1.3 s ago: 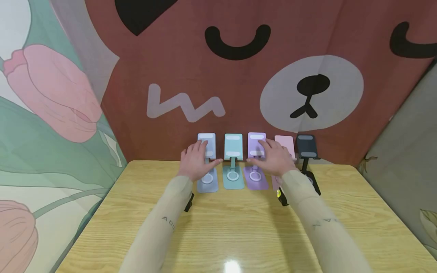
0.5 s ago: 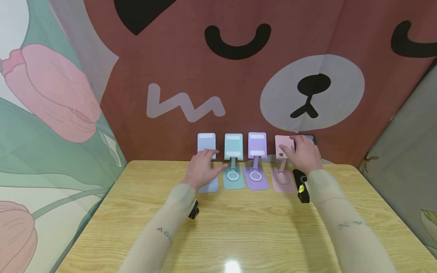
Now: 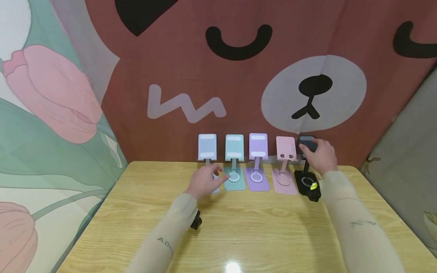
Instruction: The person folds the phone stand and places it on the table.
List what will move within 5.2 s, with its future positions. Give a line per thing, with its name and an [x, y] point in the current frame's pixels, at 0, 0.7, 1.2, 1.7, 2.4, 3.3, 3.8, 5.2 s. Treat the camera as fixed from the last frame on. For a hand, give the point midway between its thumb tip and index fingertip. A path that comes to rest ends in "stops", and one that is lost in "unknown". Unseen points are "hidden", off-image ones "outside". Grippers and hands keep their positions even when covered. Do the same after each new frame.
black phone stand: [307, 163] [306, 162] [310, 161] [315, 158] [292, 147] [264, 156] [250, 163] [248, 165]
left hand: [227, 174] [231, 184] [233, 185] [233, 177] [234, 172] [243, 172] [242, 175] [239, 176]
right hand: [310, 142] [320, 145] unknown

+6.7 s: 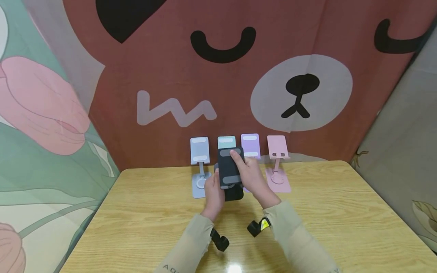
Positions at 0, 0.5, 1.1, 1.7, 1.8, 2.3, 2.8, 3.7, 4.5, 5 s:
right hand: [232, 160] [232, 163] [232, 170] [233, 172] [233, 171] [236, 169] [238, 165] [235, 169] stops

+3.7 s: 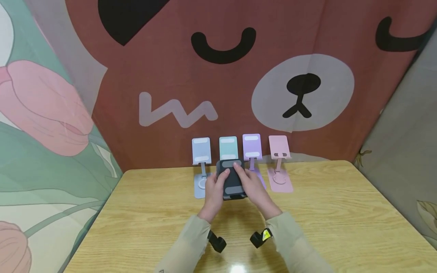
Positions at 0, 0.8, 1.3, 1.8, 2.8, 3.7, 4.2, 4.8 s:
black phone stand: [232, 180] [230, 180] [231, 181] [233, 182] [247, 184] [279, 184] [297, 190] [308, 194]
left hand: [231, 170] [230, 172] [232, 173] [233, 174] [239, 180] [233, 180] stops
right hand: [236, 169] [236, 171] [236, 173] [237, 173] [253, 175] [288, 176] [306, 181] [319, 185]

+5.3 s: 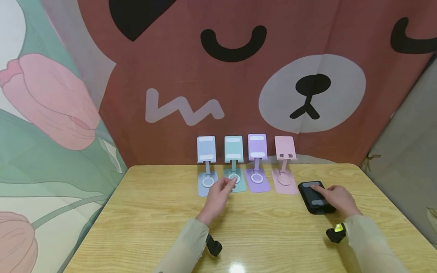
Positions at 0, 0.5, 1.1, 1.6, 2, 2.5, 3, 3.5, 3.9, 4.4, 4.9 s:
pink phone stand: [284, 165] [284, 165] [284, 165] [284, 165] [284, 165] [284, 165] [284, 165] [285, 164] [282, 166] [281, 166] [277, 158]
right hand: [323, 191] [322, 192] [320, 187] [321, 189] [318, 177] [303, 155] [298, 145] [293, 147] [289, 148] [288, 147] [284, 138]

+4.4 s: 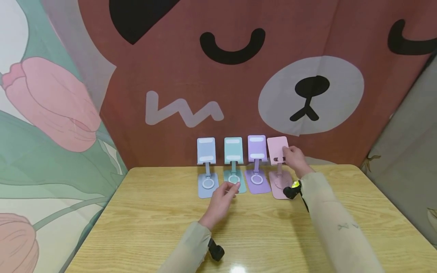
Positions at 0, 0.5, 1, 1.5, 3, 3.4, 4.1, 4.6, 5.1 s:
pink phone stand: [280, 167] [276, 159] [264, 158] [253, 159] [236, 168] [238, 169] [238, 170] stops
left hand: [240, 186] [241, 186] [242, 186] [242, 186] [230, 179] [232, 181] [233, 182] [230, 186] [230, 184]
right hand: [287, 148] [284, 139] [272, 136] [262, 137] [245, 144] [248, 138] [250, 144] [249, 146] [246, 151]

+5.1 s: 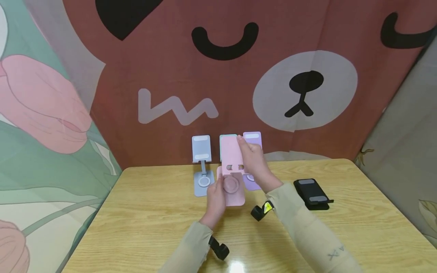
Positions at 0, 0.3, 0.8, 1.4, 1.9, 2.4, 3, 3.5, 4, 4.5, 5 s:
pink phone stand: [231, 171] [229, 174] [229, 176] [228, 178] [228, 180] [228, 180] stops
left hand: [226, 182] [223, 182] [224, 178] [223, 176] [223, 178] [222, 175] [228, 173] [227, 172] [226, 174] stops
right hand: [241, 148] [236, 154] [235, 157] [233, 162] [232, 166] [233, 166] [233, 168] [238, 165] [233, 172] [232, 174] [232, 175]

